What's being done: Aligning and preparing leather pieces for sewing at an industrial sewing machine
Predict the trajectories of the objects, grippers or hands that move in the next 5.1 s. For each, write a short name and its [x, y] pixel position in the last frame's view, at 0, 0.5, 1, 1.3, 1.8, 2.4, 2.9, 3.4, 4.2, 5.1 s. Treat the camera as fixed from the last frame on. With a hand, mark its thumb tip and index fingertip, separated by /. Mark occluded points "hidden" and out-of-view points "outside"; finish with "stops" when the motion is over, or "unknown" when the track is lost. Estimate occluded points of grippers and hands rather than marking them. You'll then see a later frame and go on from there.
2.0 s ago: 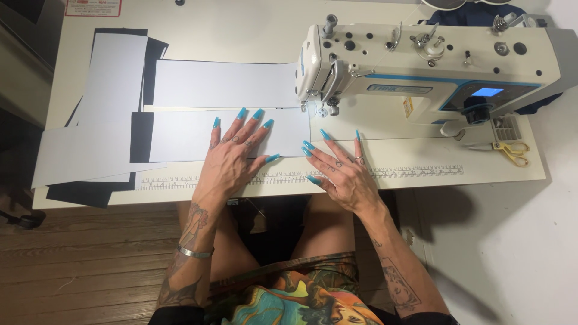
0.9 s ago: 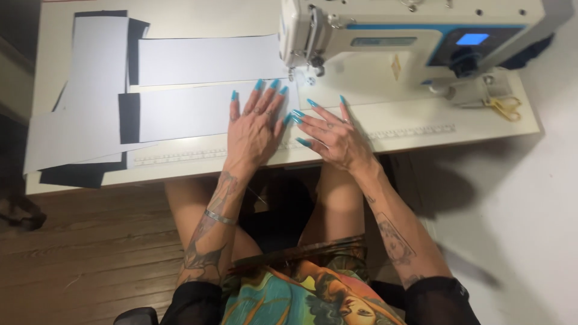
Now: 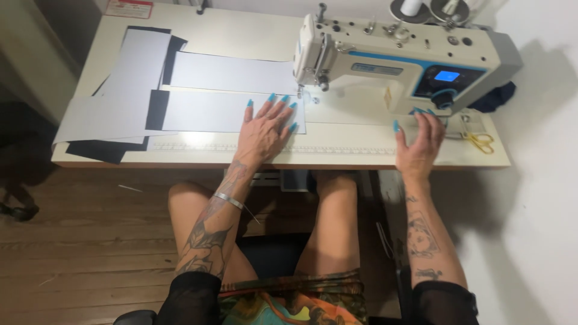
white-backed leather strip with black end: [228, 113] [236, 110] [235, 107] [236, 107] [234, 106] [235, 105] [234, 105] [235, 104] [235, 101] [236, 94]
sewing machine reverse lever: [423, 114] [427, 114] [425, 115] [425, 120] [424, 124] [426, 115] [423, 127] [423, 127] [427, 115] [428, 115]
left hand: [294, 126]/[295, 107] [300, 122]/[300, 100] [298, 120]/[299, 99] [297, 120]/[298, 99] [295, 121]/[296, 102] [295, 119]/[298, 99] [295, 118]/[296, 99] [296, 118]/[298, 99] [296, 114]/[297, 95] [294, 108]/[297, 88]
right hand: [398, 128]/[416, 113] [407, 121]/[421, 112] [407, 124]/[421, 112] [411, 124]/[418, 115] [413, 126]/[414, 120] stops

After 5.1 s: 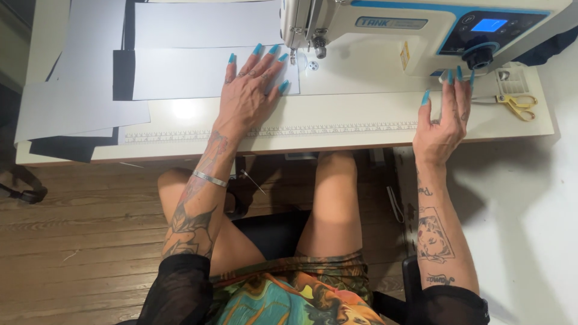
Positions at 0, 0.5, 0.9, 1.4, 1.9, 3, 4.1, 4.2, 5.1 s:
white-backed leather strip with black end: [207, 72] [207, 65] [207, 60] [207, 55] [207, 50] [206, 44] [206, 40] [205, 39] [207, 44]
white-backed leather strip with black end: [208, 24] [209, 17] [210, 14] [210, 13] [211, 12] outside [209, 5] stops
sewing machine reverse lever: [452, 79] [451, 77] [451, 76] [451, 77] [450, 76] [451, 78] [441, 89] stops
left hand: [281, 84]/[284, 57] [282, 77]/[283, 54] [282, 71]/[283, 49] [280, 66]/[281, 47] [279, 60]/[281, 40] [282, 54]/[281, 36] [280, 51]/[280, 32] [279, 51]/[281, 32] [283, 55]/[281, 36]
right hand: [433, 100]/[447, 82] [431, 99]/[448, 80] [432, 99]/[448, 79] [430, 97]/[448, 79] [428, 98]/[451, 79] [426, 100]/[451, 81] [430, 101]/[434, 89] stops

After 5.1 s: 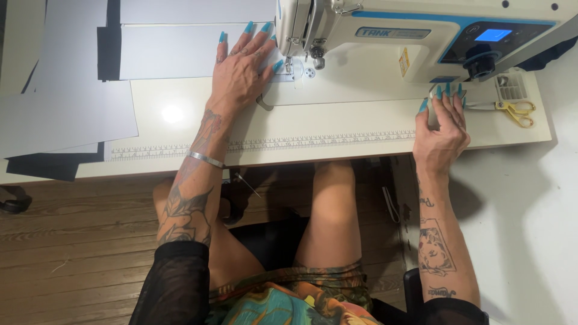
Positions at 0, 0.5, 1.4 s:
sewing machine reverse lever: [441, 97] [450, 86] [452, 87]
right hand: [430, 110]/[435, 97] [431, 108]/[448, 89] [432, 110]/[451, 91]

